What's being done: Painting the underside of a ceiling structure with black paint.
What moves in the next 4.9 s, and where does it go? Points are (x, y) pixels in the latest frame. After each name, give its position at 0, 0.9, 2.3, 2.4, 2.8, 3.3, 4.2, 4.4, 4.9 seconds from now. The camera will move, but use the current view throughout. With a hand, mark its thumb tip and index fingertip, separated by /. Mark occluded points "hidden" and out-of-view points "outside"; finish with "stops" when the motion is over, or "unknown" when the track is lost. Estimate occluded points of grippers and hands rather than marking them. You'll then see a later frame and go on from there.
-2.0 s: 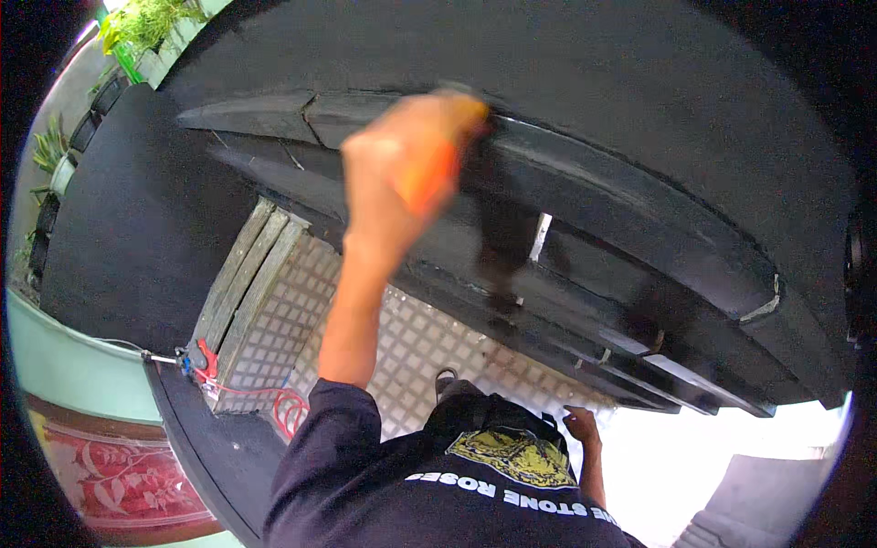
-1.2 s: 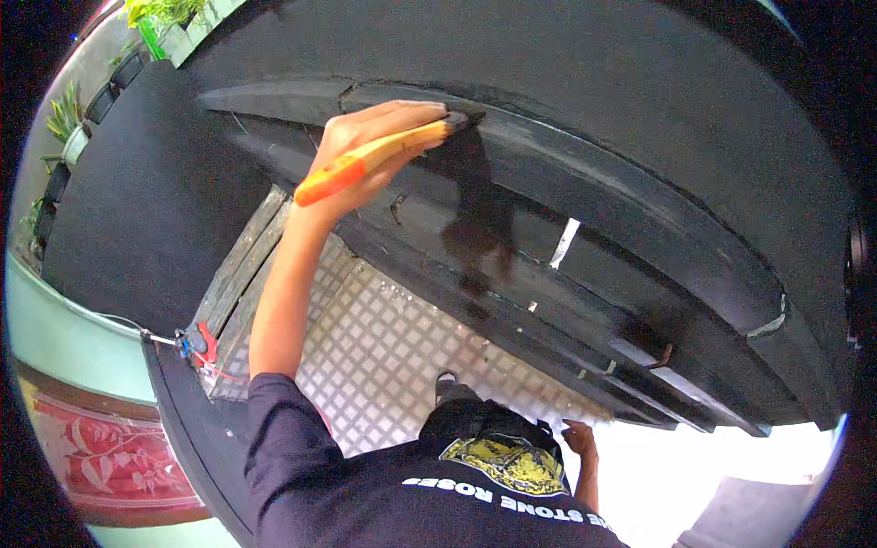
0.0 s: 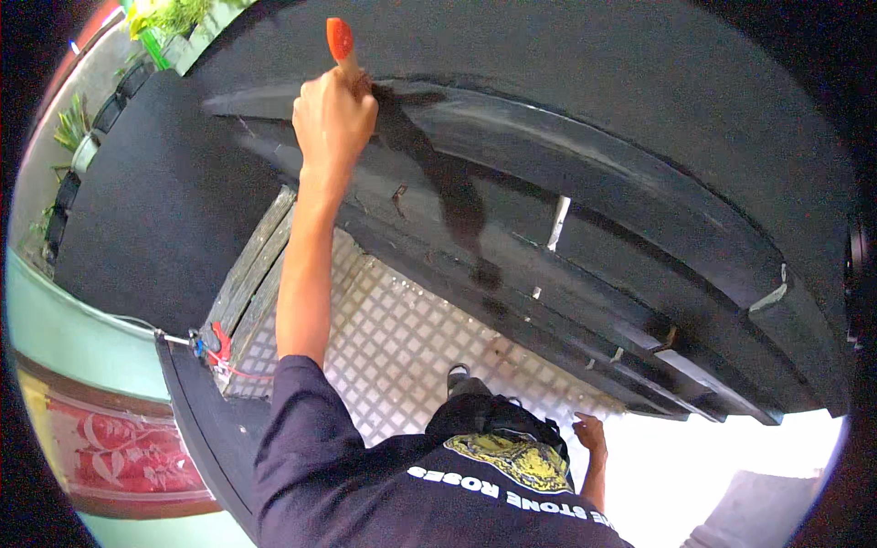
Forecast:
paintbrush with orange-tipped wooden handle: (351, 66) (518, 103) (394, 45) (402, 56) (375, 175) (302, 160) (306, 161) (389, 178) (357, 181)
left hand: (380, 81)/(371, 82) (498, 118)/(495, 113) (443, 66)/(438, 57) (441, 72)/(436, 63) (395, 154)/(388, 154) (324, 140)/(319, 138) (333, 140)/(334, 140) (387, 158)/(382, 150) (390, 172)/(386, 162)
right hand: (573, 427)/(574, 414) (565, 441)/(566, 431) (575, 445)/(575, 432) (575, 443)/(576, 431) (573, 449)/(573, 441) (580, 442)/(579, 435) (543, 429)/(543, 418) (525, 433)/(529, 424) (504, 447)/(510, 438)

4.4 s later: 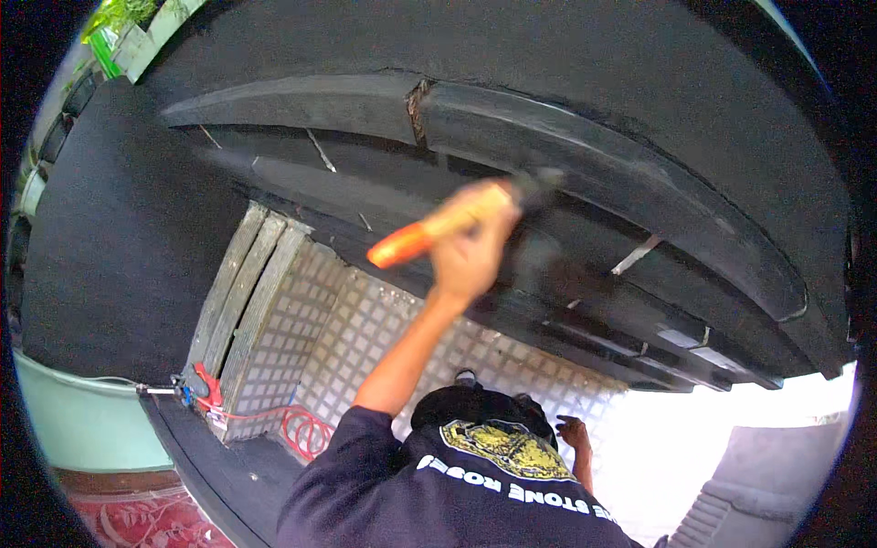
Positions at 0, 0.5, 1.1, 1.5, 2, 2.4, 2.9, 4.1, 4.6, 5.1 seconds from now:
paintbrush with orange-tipped wooden handle: (463, 216) (409, 217) (436, 229) (530, 265) (497, 247) (374, 223) (372, 220) (351, 199) (444, 229) (449, 253)
left hand: (460, 191)/(449, 179) (454, 205)/(446, 193) (471, 209)/(462, 204) (539, 235)/(534, 228) (519, 223)/(512, 217) (407, 191)/(393, 188) (435, 187)/(418, 184) (393, 167)/(381, 166) (494, 197)/(483, 191) (508, 216)/(494, 206)
right hand: (555, 430)/(555, 420) (542, 449)/(544, 439) (551, 459)/(548, 450) (552, 462)/(550, 451) (549, 467)/(549, 458) (559, 457)/(559, 445) (565, 457)/(565, 446) (601, 428)/(592, 430) stops

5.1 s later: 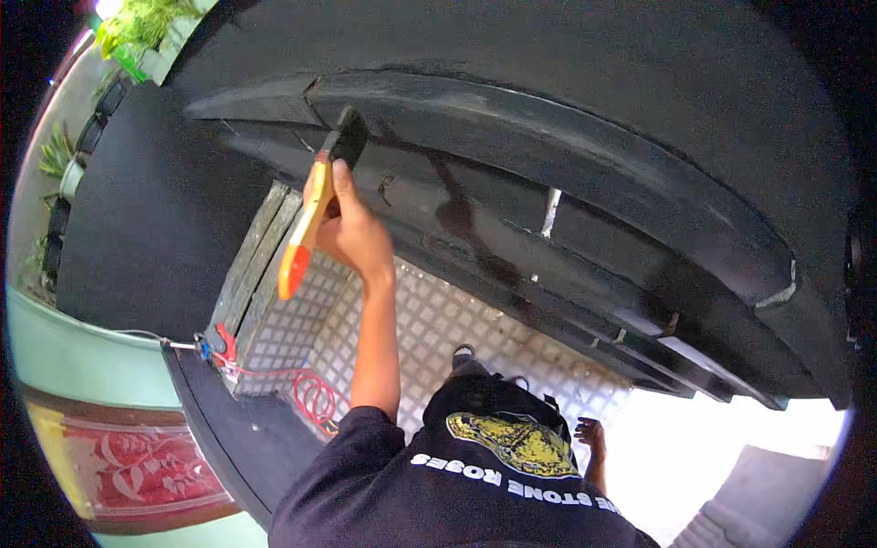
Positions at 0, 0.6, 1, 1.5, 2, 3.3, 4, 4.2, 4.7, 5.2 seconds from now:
paintbrush with orange-tipped wooden handle: (318, 199) (618, 343) (617, 333) (730, 385) (719, 376) (607, 456) (495, 497) (516, 514) (437, 449) (489, 502)
left hand: (371, 168)/(365, 161) (623, 346)/(624, 328) (599, 349)/(603, 316) (446, 334)/(446, 332) (407, 342)/(409, 342) (413, 330)/(416, 330) (543, 340)/(542, 338) (599, 365)/(597, 363) (637, 385)/(633, 383) (637, 448)/(637, 445)
right hand: (578, 425)/(574, 418) (616, 356)/(636, 311) (609, 348)/(625, 322) (733, 325)/(762, 335) (722, 324)/(736, 334) (614, 446)/(611, 450) (490, 488)/(486, 489) (522, 509)/(517, 511) (455, 456)/(445, 453) (490, 503)/(486, 501)

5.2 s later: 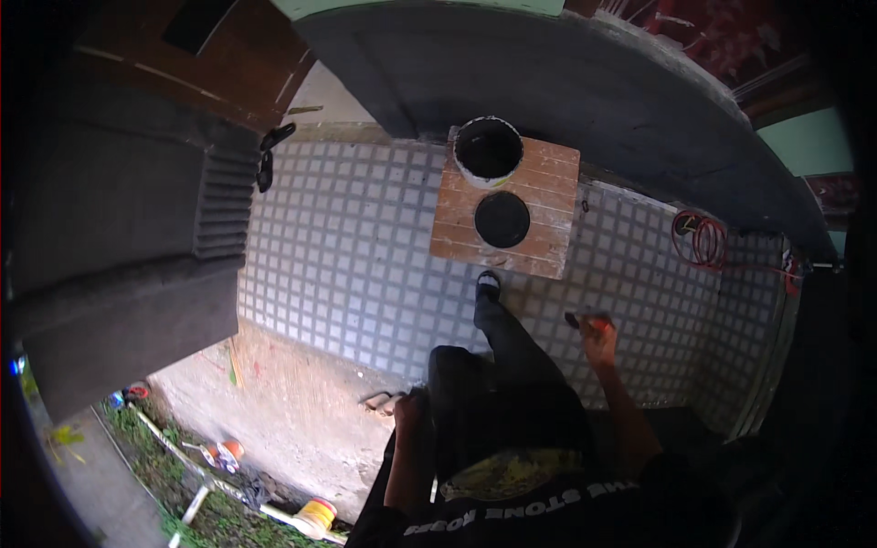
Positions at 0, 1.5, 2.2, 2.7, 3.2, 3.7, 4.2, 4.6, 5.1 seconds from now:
paintbrush with orange-tipped wooden handle: (586, 323) (487, 171) (488, 174) (485, 148) (484, 178) (490, 153) (475, 161) (492, 150) (480, 148)
left hand: (421, 400)/(419, 397) (467, 223)/(458, 206) stops
right hand: (585, 324)/(588, 321) (497, 177)/(485, 171) (494, 181)/(491, 172) (485, 150)/(484, 140) (491, 183)/(483, 175) (497, 158)/(489, 148) (483, 168)/(477, 158) (497, 155)/(489, 148) (482, 152)/(481, 145)

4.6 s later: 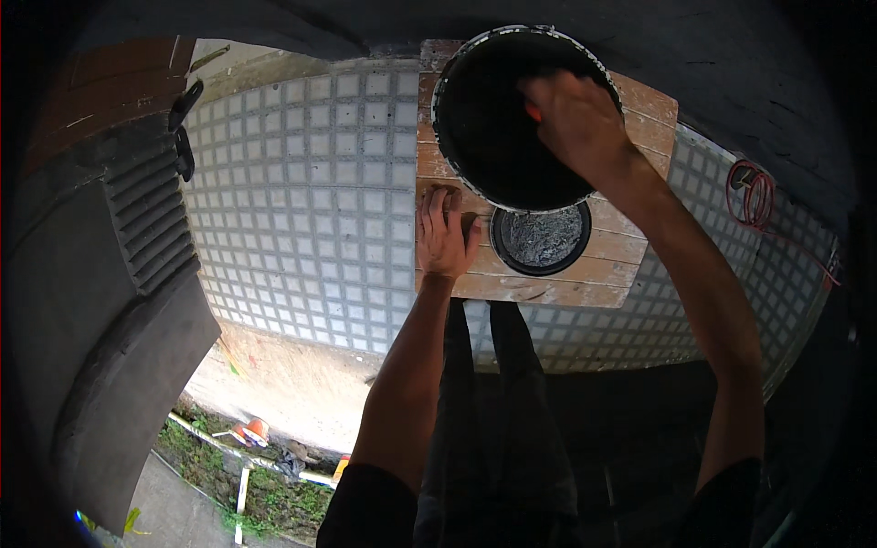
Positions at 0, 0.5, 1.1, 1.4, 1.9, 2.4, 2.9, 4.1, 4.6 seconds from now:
paintbrush with orange-tipped wooden handle: (532, 107) (501, 101) (516, 134) (612, 167) (625, 202) (609, 208) (631, 212) (591, 224) (581, 213)
left hand: (475, 222)/(455, 194) (477, 221)/(457, 192) (477, 220)/(457, 193) (472, 217)/(454, 191) (511, 275)/(500, 262) (515, 254)/(509, 252) (496, 249)/(512, 253) (491, 243)/(513, 252) (486, 245)/(511, 251)
right hand: (542, 117)/(523, 102) (508, 114)/(503, 93) (523, 147)/(517, 123) (604, 184)/(600, 160) (653, 255)/(645, 220) (609, 265)/(605, 232) (657, 264)/(660, 223) (605, 269)/(611, 233) (590, 269)/(591, 226)

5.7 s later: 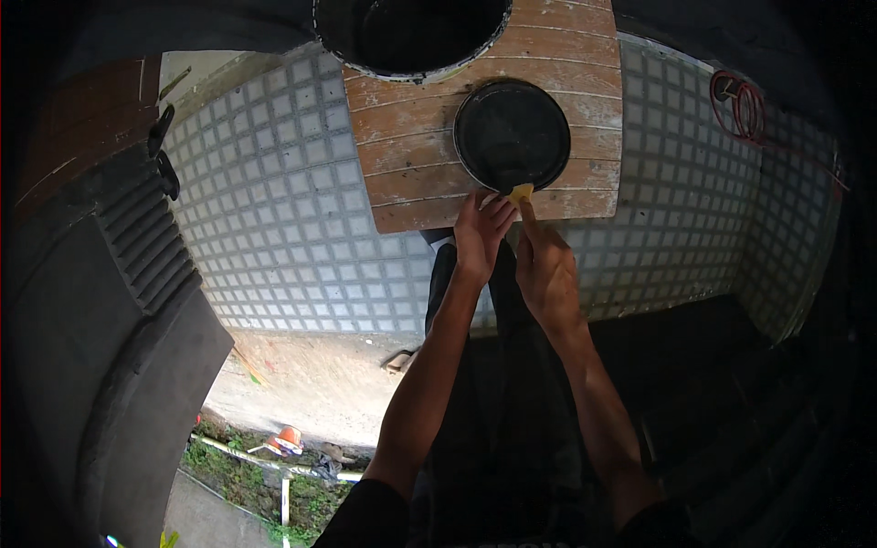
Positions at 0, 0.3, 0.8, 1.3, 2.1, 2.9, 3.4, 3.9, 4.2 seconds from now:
paintbrush with orange-tipped wooden handle: (522, 195) (521, 201) (541, 205) (555, 193) (539, 204) (555, 209) (665, 344) (749, 457) (749, 475)
left hand: (466, 191)/(494, 187) (473, 191)/(498, 184) (459, 187)/(489, 185) (468, 183)/(489, 185) (481, 181)/(491, 187) (433, 262)/(430, 251) (341, 330)/(343, 330) (713, 394)/(711, 372) (735, 459)/(740, 444)
right hand: (526, 239)/(528, 196) (523, 249)/(528, 207) (564, 228)/(555, 209) (577, 210)/(565, 213) (547, 234)/(544, 200) (557, 236)/(553, 212) (649, 382)/(653, 347) (725, 470)/(741, 461) (733, 482)/(741, 480)

